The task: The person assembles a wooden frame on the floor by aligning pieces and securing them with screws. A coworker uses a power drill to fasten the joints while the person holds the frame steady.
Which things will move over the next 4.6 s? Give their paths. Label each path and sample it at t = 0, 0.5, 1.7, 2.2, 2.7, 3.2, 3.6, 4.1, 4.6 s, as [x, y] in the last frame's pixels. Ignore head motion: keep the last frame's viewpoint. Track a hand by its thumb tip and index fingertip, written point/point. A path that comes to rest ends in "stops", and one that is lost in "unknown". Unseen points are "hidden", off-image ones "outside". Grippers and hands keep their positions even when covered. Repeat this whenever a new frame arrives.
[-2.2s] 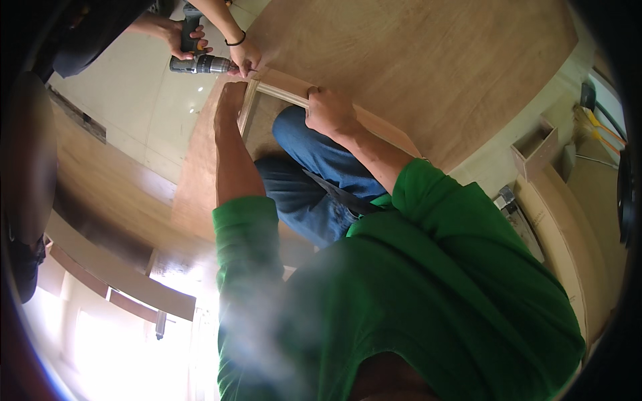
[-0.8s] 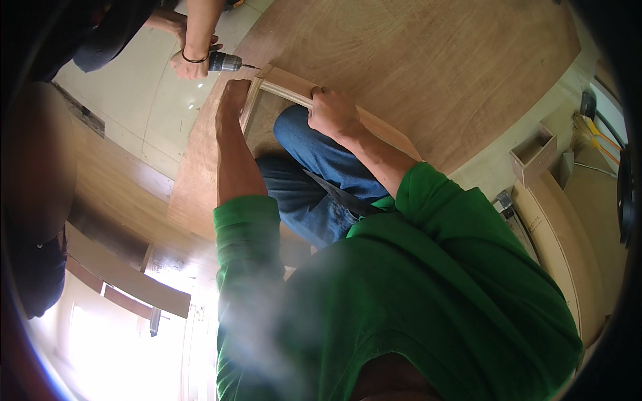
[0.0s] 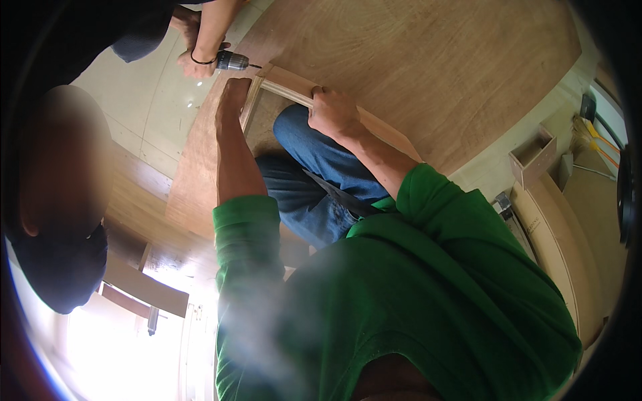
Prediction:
three-sided plywood frame: [252, 101] [251, 102] [243, 168] [235, 148] [231, 169] [218, 178] [244, 197] [243, 243] [239, 240]
left hand: [248, 81]/[244, 89] [247, 74]/[240, 85] [271, 78]/[276, 69] [212, 183]/[207, 179] [274, 243]/[265, 253] [298, 247]/[299, 246] [368, 232]/[373, 230] [357, 229]/[367, 227] [335, 231]/[340, 228]
right hand: [317, 107]/[320, 100] [317, 107]/[320, 100] [329, 115]/[331, 106] [313, 93]/[312, 88] [341, 80]/[352, 71] [295, 49]/[296, 40] [193, 90]/[194, 80] [166, 203]/[165, 200] [322, 68]/[323, 67]

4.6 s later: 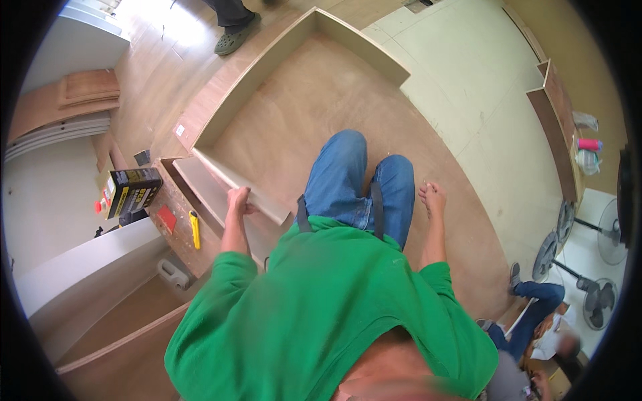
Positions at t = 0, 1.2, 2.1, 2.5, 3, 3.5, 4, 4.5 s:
three-sided plywood frame: [251, 75] [267, 82] [267, 114] [286, 158] [281, 157] [260, 150] [254, 146] [254, 146]
long plywood plank: [213, 193] [213, 193] [213, 193] [213, 193] [238, 210] [240, 217] [228, 182] [377, 196]
left hand: [250, 188]/[249, 194] [252, 157]/[249, 156] [302, 137]/[280, 131] [279, 186]/[261, 177] [237, 208]/[233, 207] [246, 231]/[237, 225] [232, 219]/[219, 207] [351, 206]/[364, 187]
right hand: [428, 183]/[424, 183] [359, 169]/[362, 176] [374, 159]/[376, 166] [373, 187]/[381, 195] [373, 182]/[386, 189] [402, 176]/[400, 186] [406, 160]/[402, 163] [498, 205]/[537, 193]

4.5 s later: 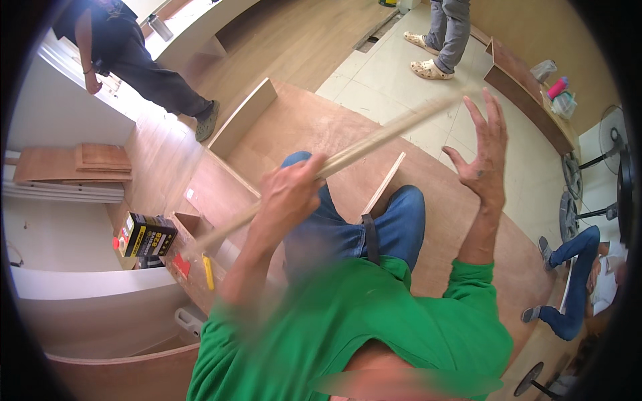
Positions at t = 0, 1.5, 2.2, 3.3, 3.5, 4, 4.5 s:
long plywood plank: [334, 163] [335, 111] [342, 116] [335, 112] stops
left hand: [320, 183]/[324, 162] [349, 214]/[346, 208] [343, 208]/[341, 204] [337, 207]/[337, 203] [328, 205]/[328, 199] [291, 201]/[273, 181] [275, 201]/[256, 185]
right hand: [454, 144]/[470, 104] [376, 148]/[380, 137] [404, 147]/[400, 149] [399, 158]/[411, 150] [400, 160]/[411, 150] stops

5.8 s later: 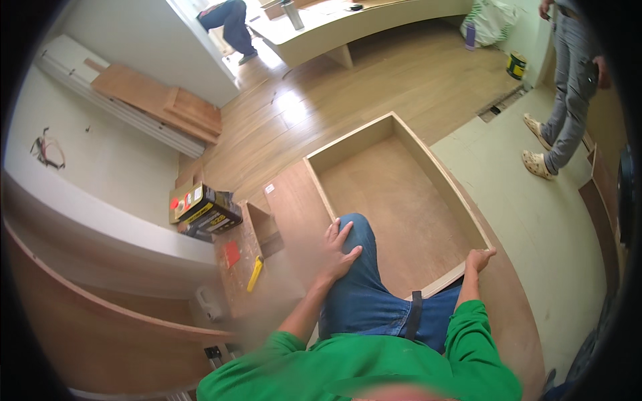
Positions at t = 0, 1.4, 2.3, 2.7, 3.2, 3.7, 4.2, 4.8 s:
three-sided plywood frame: [329, 211] [329, 211] [339, 204] [348, 234] [345, 253] [348, 241] [349, 256] [351, 261]
long plywood plank: [444, 178] [447, 183] [450, 185] [456, 192] stops
left hand: [359, 249]/[349, 223] [325, 225]/[328, 224] [325, 220]/[322, 212] [476, 228]/[480, 218] [468, 235]/[474, 244] [470, 237]/[473, 248] [474, 239]/[478, 247] [475, 250]/[480, 247]
right hand: [480, 249]/[493, 246] [477, 249]/[494, 247] [473, 249]/[488, 245] [468, 244]/[484, 246] [457, 253]/[464, 261] [456, 256]/[463, 262] [460, 255]/[462, 261] [465, 256]/[463, 260]

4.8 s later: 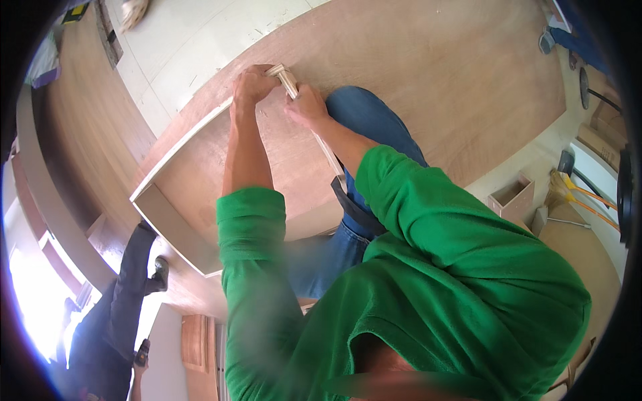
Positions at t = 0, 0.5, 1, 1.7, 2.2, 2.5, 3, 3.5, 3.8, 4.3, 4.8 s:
three-sided plywood frame: [296, 226] [288, 224] [292, 224] [286, 224] [307, 220] [306, 221] [307, 222] [309, 227] [307, 227] [305, 222] [310, 219]
left hand: [280, 82]/[276, 67] [274, 77]/[269, 65] [276, 75]/[269, 64] [262, 80]/[266, 71] [260, 86]/[268, 75] [260, 87]/[269, 75] [261, 87]/[271, 74] [270, 90]/[272, 78] [274, 95]/[275, 79] [267, 82]/[270, 79] [268, 84]/[271, 80]
right hand: [287, 95]/[294, 94] [285, 95]/[290, 94] [285, 98]/[291, 94] [285, 100]/[293, 95] [287, 101]/[292, 98] [285, 103]/[291, 97] [286, 104]/[293, 95] [290, 107]/[294, 98] [289, 110]/[296, 97] [289, 102]/[294, 98] [291, 96]/[297, 100]

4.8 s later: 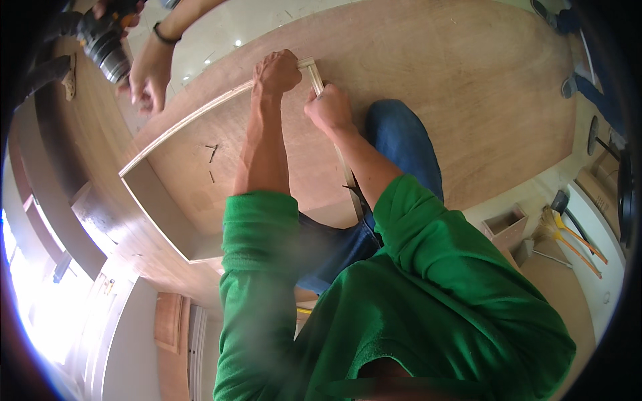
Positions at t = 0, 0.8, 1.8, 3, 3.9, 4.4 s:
three-sided plywood frame: [306, 218] [312, 216] [309, 216] [308, 217] [310, 216] [269, 236]

